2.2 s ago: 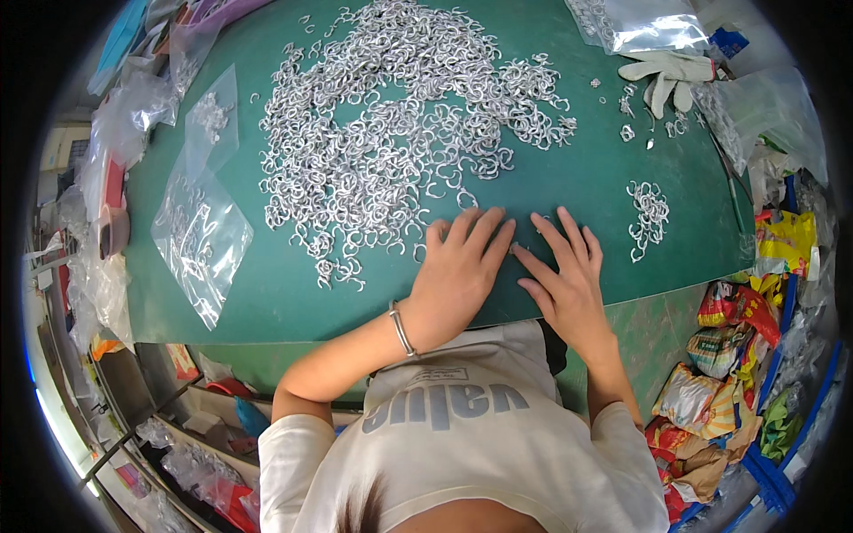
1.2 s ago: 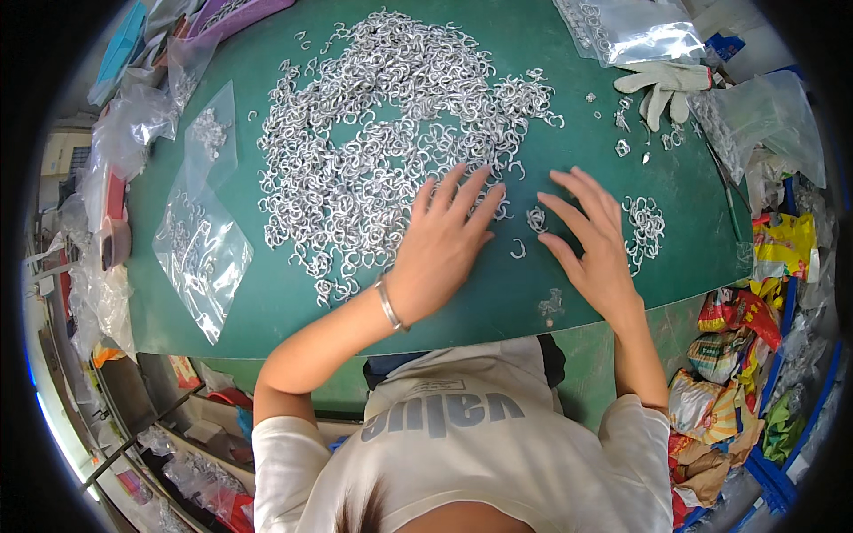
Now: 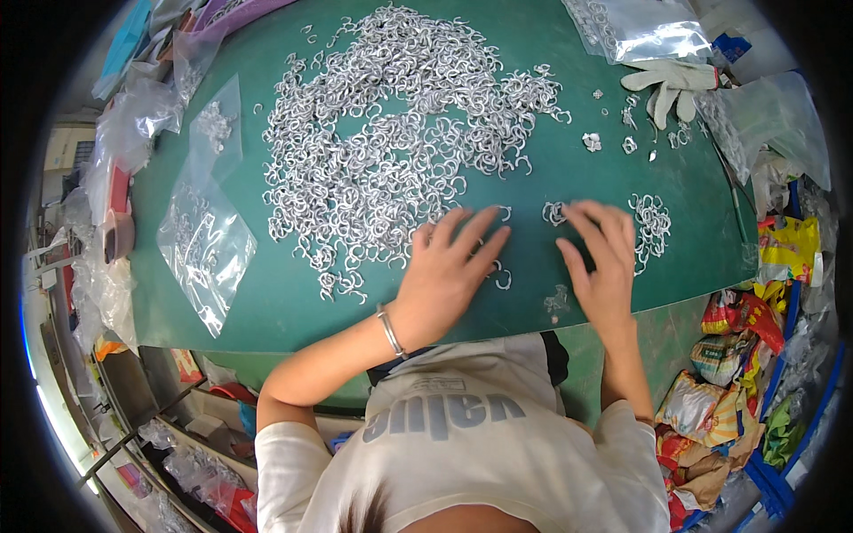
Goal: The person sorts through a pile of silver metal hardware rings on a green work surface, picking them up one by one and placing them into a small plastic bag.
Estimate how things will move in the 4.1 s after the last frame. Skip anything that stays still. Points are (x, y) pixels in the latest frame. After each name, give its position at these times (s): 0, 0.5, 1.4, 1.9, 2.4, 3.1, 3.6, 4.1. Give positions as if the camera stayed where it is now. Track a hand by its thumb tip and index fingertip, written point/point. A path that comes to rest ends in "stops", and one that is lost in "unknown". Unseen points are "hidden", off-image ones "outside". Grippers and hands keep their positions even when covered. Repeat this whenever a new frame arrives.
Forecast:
silver open metal ring: hidden (564, 179) (564, 179) (584, 210) (571, 241) hidden hidden hidden
left hand: (483, 264)/(503, 231) (473, 246)/(492, 215) (492, 255)/(528, 228) (501, 267)/(521, 236) (503, 378)/(523, 368) (488, 305)/(527, 314) (470, 300)/(512, 309) (484, 343)/(509, 348)
right hand: (555, 248)/(561, 224) (598, 216)/(599, 187) (611, 233)/(618, 201) (582, 247)/(590, 212) (586, 263)/(587, 222) (514, 333)/(515, 286) (497, 351)/(483, 314) (527, 259)/(522, 233)

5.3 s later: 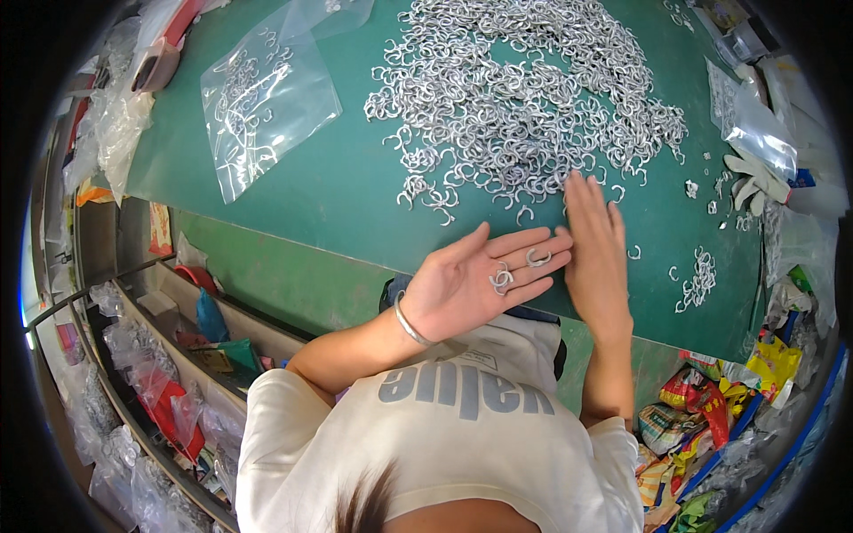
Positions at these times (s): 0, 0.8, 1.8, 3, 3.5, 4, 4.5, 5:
silver open metal ring: (501, 278) (489, 278) (512, 275) hidden hidden hidden hidden (639, 286)
silver open metal ring: (537, 257) (506, 269) hidden (633, 293) (688, 294) hidden hidden hidden
left hand: (483, 220)/(547, 231) (498, 260)/(530, 242) (513, 257)/(543, 235) (613, 280)/(621, 283) (609, 287)/(622, 272) (630, 283)/(638, 273) (657, 294)/(661, 294) (641, 279)/(659, 265)
right hand: (572, 227)/(573, 185) (570, 243)/(574, 224) (689, 284)/(695, 286) (625, 301)/(636, 291) (685, 298)/(694, 296) (687, 296)/(684, 296) (660, 305)/(660, 303) (659, 290)/(665, 283)

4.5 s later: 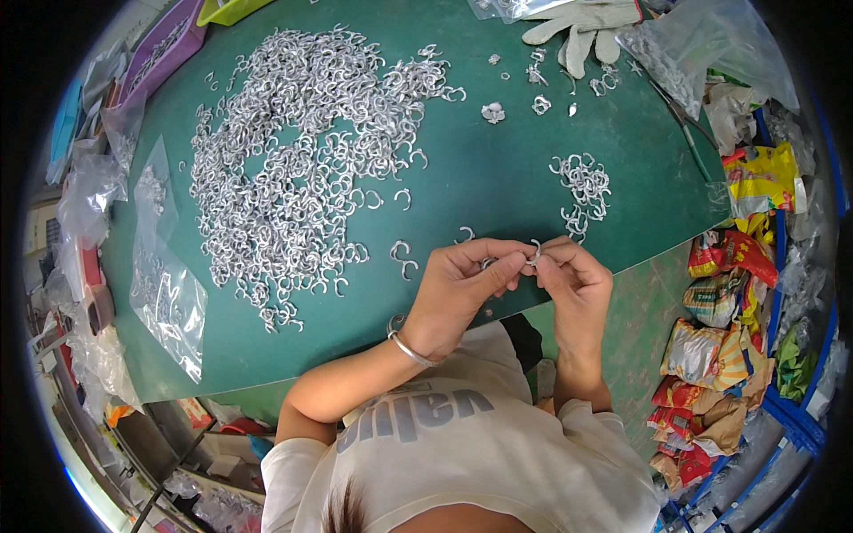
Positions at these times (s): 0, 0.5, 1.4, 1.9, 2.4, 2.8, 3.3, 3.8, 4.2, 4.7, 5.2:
silver open metal ring: hidden (490, 265) (443, 276) (431, 274) (427, 311) (407, 306) (379, 267) (324, 254) hidden hidden hidden
silver open metal ring: hidden hidden hidden (434, 277) (429, 313) (436, 304) (469, 232) (403, 183) (352, 166) (288, 148) (274, 201)
left hand: (515, 260)/(529, 251) (482, 260)/(511, 220) (446, 285)/(444, 235) (428, 290)/(413, 227) (424, 313)/(403, 236) (401, 317)/(401, 267) (368, 279)/(369, 252) (322, 264)/(326, 248) (291, 238)/(290, 220) (278, 225)/(271, 197) (270, 224)/(269, 204)
right hand: (536, 262)/(533, 261) (537, 241)/(537, 230) (457, 280)/(459, 265) (441, 288)/(441, 274) (431, 312)/(421, 295) (436, 314)/(428, 288) (472, 226)/(463, 213) (404, 186)/(391, 173) (296, 168)/(284, 157) (284, 142)/(290, 147) (276, 179)/(271, 196)

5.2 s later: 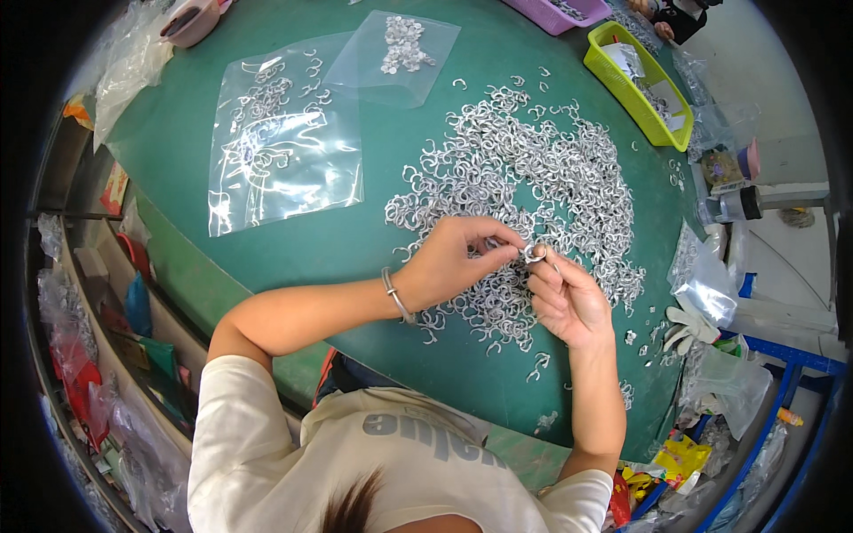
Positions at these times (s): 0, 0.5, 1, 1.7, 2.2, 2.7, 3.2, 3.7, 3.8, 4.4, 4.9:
silver open metal ring: (532, 253) (526, 260) (534, 266) (538, 270) (551, 270) (530, 271) (532, 267) (530, 269) (531, 270) (525, 269) (490, 124)
left hand: (508, 257)/(520, 244) (510, 267)/(524, 246) (509, 278)/(534, 259) (518, 275)/(525, 261) (512, 265)/(520, 265) (511, 269)/(520, 267) (512, 270)/(521, 273) (511, 271)/(523, 274) (511, 275)/(522, 275) (511, 272)/(518, 274) (501, 274)/(498, 270)
right hand: (550, 246)/(537, 250) (544, 251)/(531, 263) (540, 254)/(525, 262) (555, 256)/(537, 268) (546, 274)/(540, 251) (525, 281)/(536, 261) (527, 280)/(531, 257) (528, 278)/(530, 255) (527, 279)/(529, 257) (531, 270)/(524, 255) (492, 132)/(494, 126)

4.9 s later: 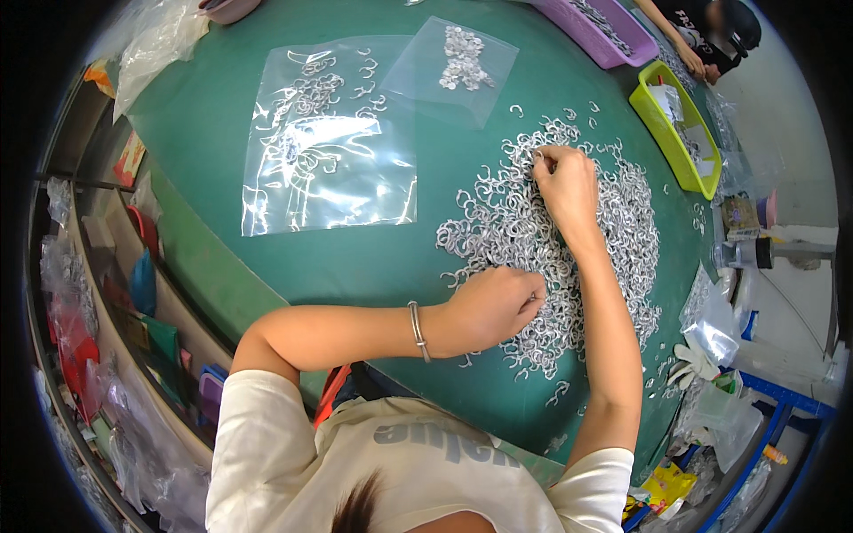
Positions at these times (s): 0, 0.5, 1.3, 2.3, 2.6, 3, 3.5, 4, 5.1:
silver open metal ring: hidden (562, 173) (552, 265) (569, 205) (579, 226) hidden hidden hidden hidden
silver open metal ring: hidden hidden hidden hidden hidden hidden (573, 234) (565, 252) (568, 264)
left hand: (537, 305)/(533, 301) (547, 292)/(545, 288) (545, 251)/(552, 252) (545, 276)/(549, 270) (543, 274)/(547, 266) (539, 270)/(551, 253) (545, 259)/(550, 237) (548, 257)/(557, 250) (555, 271)/(565, 262)
right hand: (539, 163)/(541, 157) (560, 180)/(559, 179) (565, 264)/(563, 255) (576, 212)/(575, 202) (583, 231)/(581, 220) (559, 207)/(565, 199) (572, 229)/(568, 224) (571, 259)/(572, 245) (571, 270)/(572, 249)

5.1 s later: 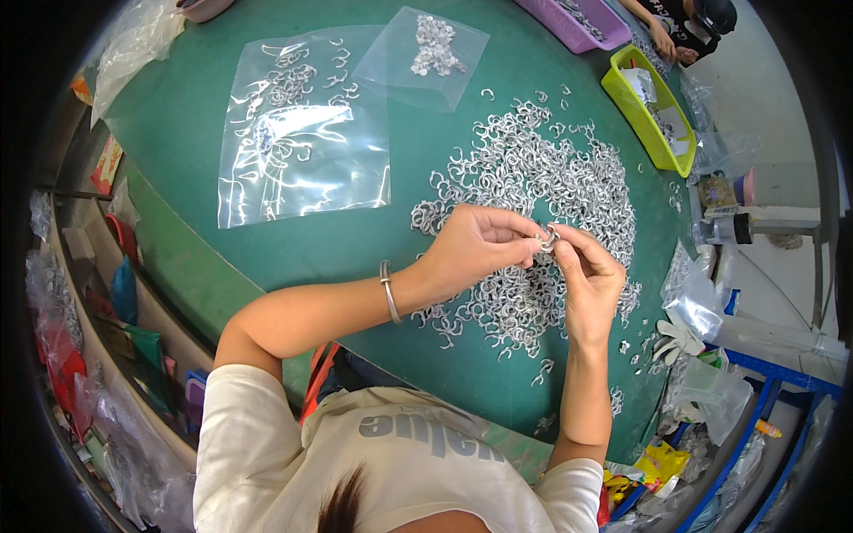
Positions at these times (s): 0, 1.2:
left hand: (534, 246)/(544, 238) (516, 246)/(526, 234)
right hand: (550, 245)/(550, 225) (630, 164)/(623, 162)

